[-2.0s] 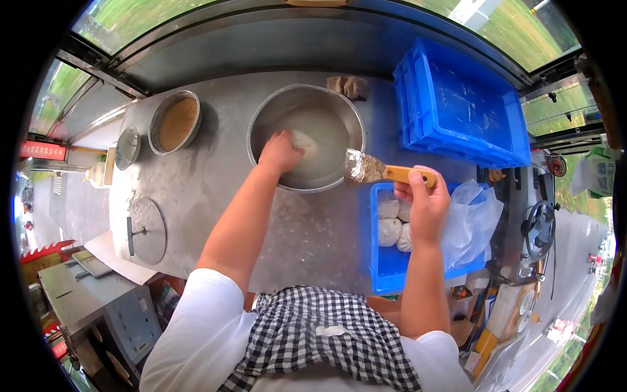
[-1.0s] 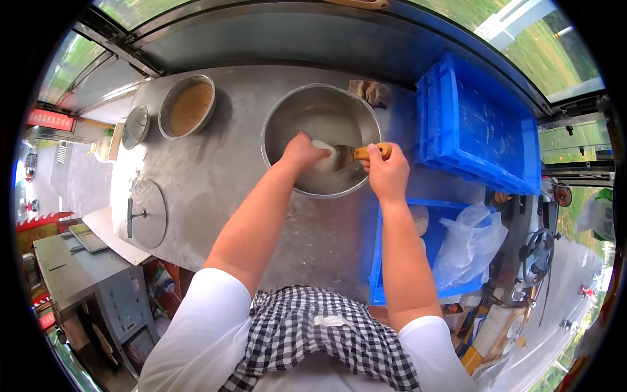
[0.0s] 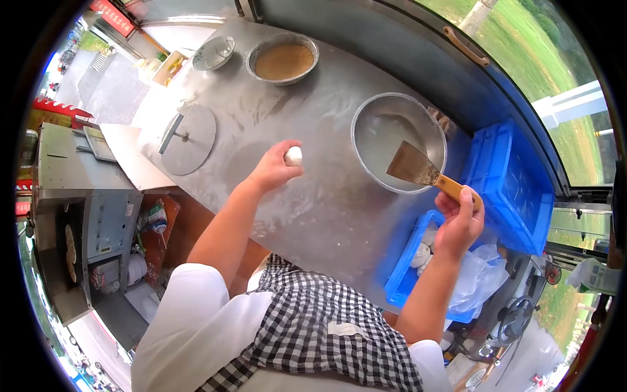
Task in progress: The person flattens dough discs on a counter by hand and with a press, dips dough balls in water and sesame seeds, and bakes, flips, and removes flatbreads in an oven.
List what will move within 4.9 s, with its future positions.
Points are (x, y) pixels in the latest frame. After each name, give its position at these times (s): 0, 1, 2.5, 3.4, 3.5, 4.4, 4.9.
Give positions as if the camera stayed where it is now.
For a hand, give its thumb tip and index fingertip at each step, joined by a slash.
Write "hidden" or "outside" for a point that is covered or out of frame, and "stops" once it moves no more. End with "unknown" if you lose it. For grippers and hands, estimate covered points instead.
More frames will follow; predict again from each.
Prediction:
white dough piece: (293, 156) (262, 165) stops
metal scraper with wooden handle: (434, 178) (341, 174) (321, 171) stops
left hand: (303, 171)/(298, 149) (280, 178)/(287, 153) (225, 164)/(222, 145) stops
right hand: (468, 189)/(464, 184) (367, 178)/(368, 177) (237, 178)/(249, 150) (280, 61)/(273, 65) (287, 45)/(282, 50) (255, 151)/(251, 160) (265, 148)/(255, 156)

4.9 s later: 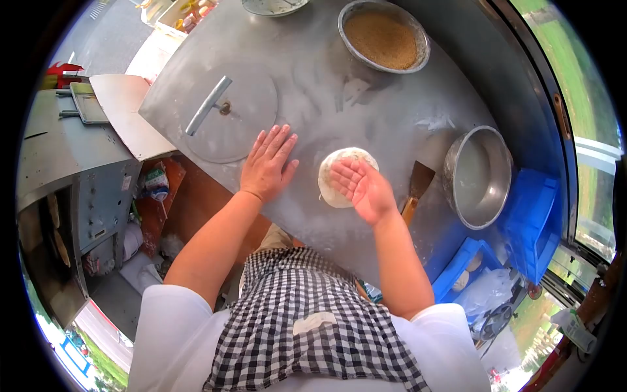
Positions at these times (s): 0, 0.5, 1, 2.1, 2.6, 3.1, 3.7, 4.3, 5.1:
left hand: (293, 159)/(293, 136) (367, 190)/(372, 152) (359, 188)/(363, 150) (357, 186)/(358, 145) (361, 206)/(375, 177) (339, 229)/(341, 190) (351, 241)/(367, 210) (363, 195)/(370, 158) (332, 218)/(341, 186)
right hand: (362, 158)/(341, 160) (423, 185)/(405, 185) (431, 214)/(415, 212) (404, 208)/(389, 207) (404, 199)/(390, 198) (377, 175)/(361, 173) (411, 183)/(401, 176) (417, 176)/(407, 171) (381, 159)/(367, 157)

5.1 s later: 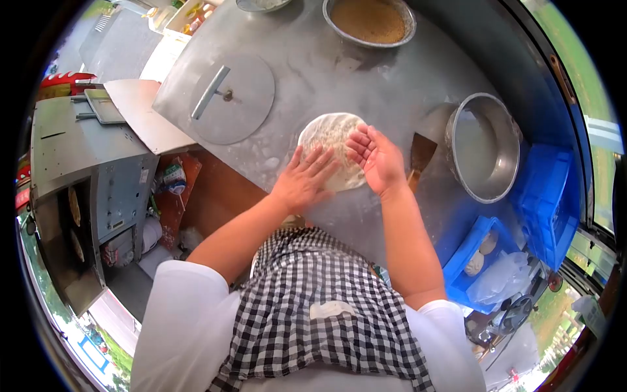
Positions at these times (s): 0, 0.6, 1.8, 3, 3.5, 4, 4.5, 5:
left hand: (330, 190)/(337, 157) (286, 171)/(285, 144) (315, 204)/(324, 177) (371, 165)/(377, 133) (362, 169)/(374, 140) (307, 156)/(305, 125) (255, 159)/(245, 134) (224, 196)/(216, 180)
right hand: (372, 127)/(359, 127) (308, 147)/(324, 116) (339, 181)/(363, 159) (406, 180)/(408, 170) (395, 166)/(389, 158) (366, 154)/(354, 152) (375, 147)/(368, 140) (477, 128)/(477, 125)

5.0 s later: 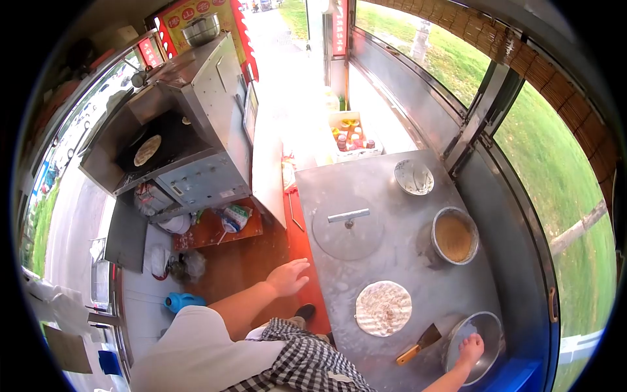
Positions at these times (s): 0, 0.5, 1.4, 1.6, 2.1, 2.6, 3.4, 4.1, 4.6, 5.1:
round metal press with T-handle: (349, 226) (349, 226) (349, 226) (349, 226) (348, 228) (392, 289) (385, 308) stops
left hand: (306, 279)/(308, 265) (295, 289)/(296, 276) (301, 246)/(302, 235) (317, 237)/(319, 224) (353, 219)/(353, 210) (397, 286)/(400, 279) (392, 295)/(404, 281) (389, 301)/(402, 284) (397, 301)/(408, 284) (380, 312)/(397, 293)
right hand: (474, 334)/(474, 332) (463, 340)/(464, 336) (393, 300)/(393, 298) (391, 298)/(397, 293) (409, 325)/(413, 322) (415, 335)/(419, 333) (398, 313)/(417, 303) (396, 306)/(415, 297) (398, 304)/(418, 297) (396, 310)/(417, 304)

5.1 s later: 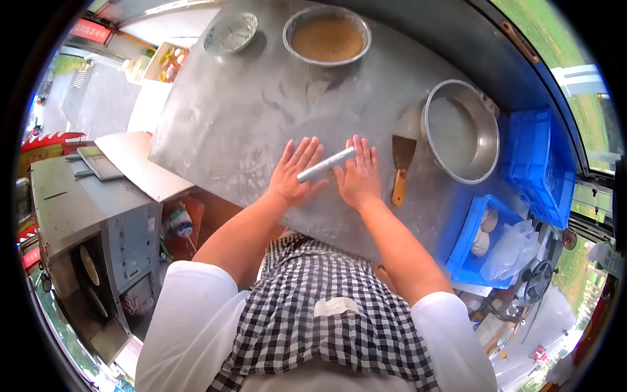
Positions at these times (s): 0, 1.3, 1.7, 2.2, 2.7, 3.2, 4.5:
white dough piece: (328, 171) (328, 171) (328, 171) (328, 171) (325, 169) (322, 170) (279, 223)
round metal press with T-handle: (328, 165) (325, 167) (260, 111) (222, 143) stops
left hand: (324, 180)/(319, 147) (332, 173)/(322, 169) (237, 113)/(231, 112) (209, 143)/(201, 135) (298, 196)/(294, 176) (300, 192)/(292, 175) (264, 216)/(268, 207)
right hand: (338, 162)/(353, 136) (352, 165)/(374, 145) (381, 166)/(395, 151) (357, 158)/(372, 148) (356, 161)/(365, 160) (358, 160)/(356, 161) (268, 278)/(265, 262)

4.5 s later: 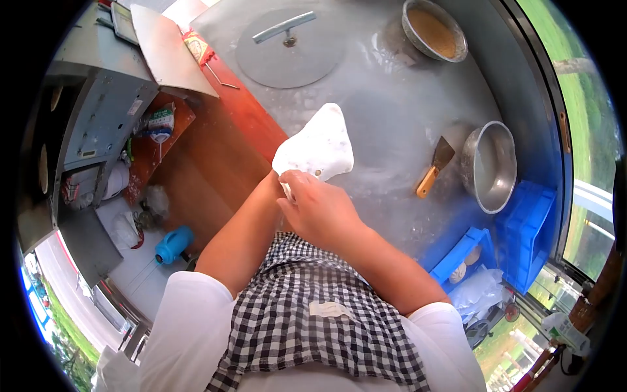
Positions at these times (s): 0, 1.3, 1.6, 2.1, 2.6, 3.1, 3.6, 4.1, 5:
white dough piece: (315, 149) (56, 202) (41, 217) (32, 202) (34, 207) (38, 207) stops
round partly baked flatbread: hidden (41, 164) (41, 164) (41, 164) (51, 155) (53, 152) (47, 157) (42, 160) (47, 152)
left hand: (302, 133)/(309, 128) (39, 208)/(36, 195) (29, 210)/(27, 205) unknown
right hand: (284, 202)/(288, 181) (77, 143)/(79, 136) (54, 148)/(54, 143) (33, 154)/(34, 147) (39, 147)/(40, 138) (43, 148)/(45, 141) (39, 154)/(40, 148) (34, 157)/(37, 151) (37, 152)/(38, 145)

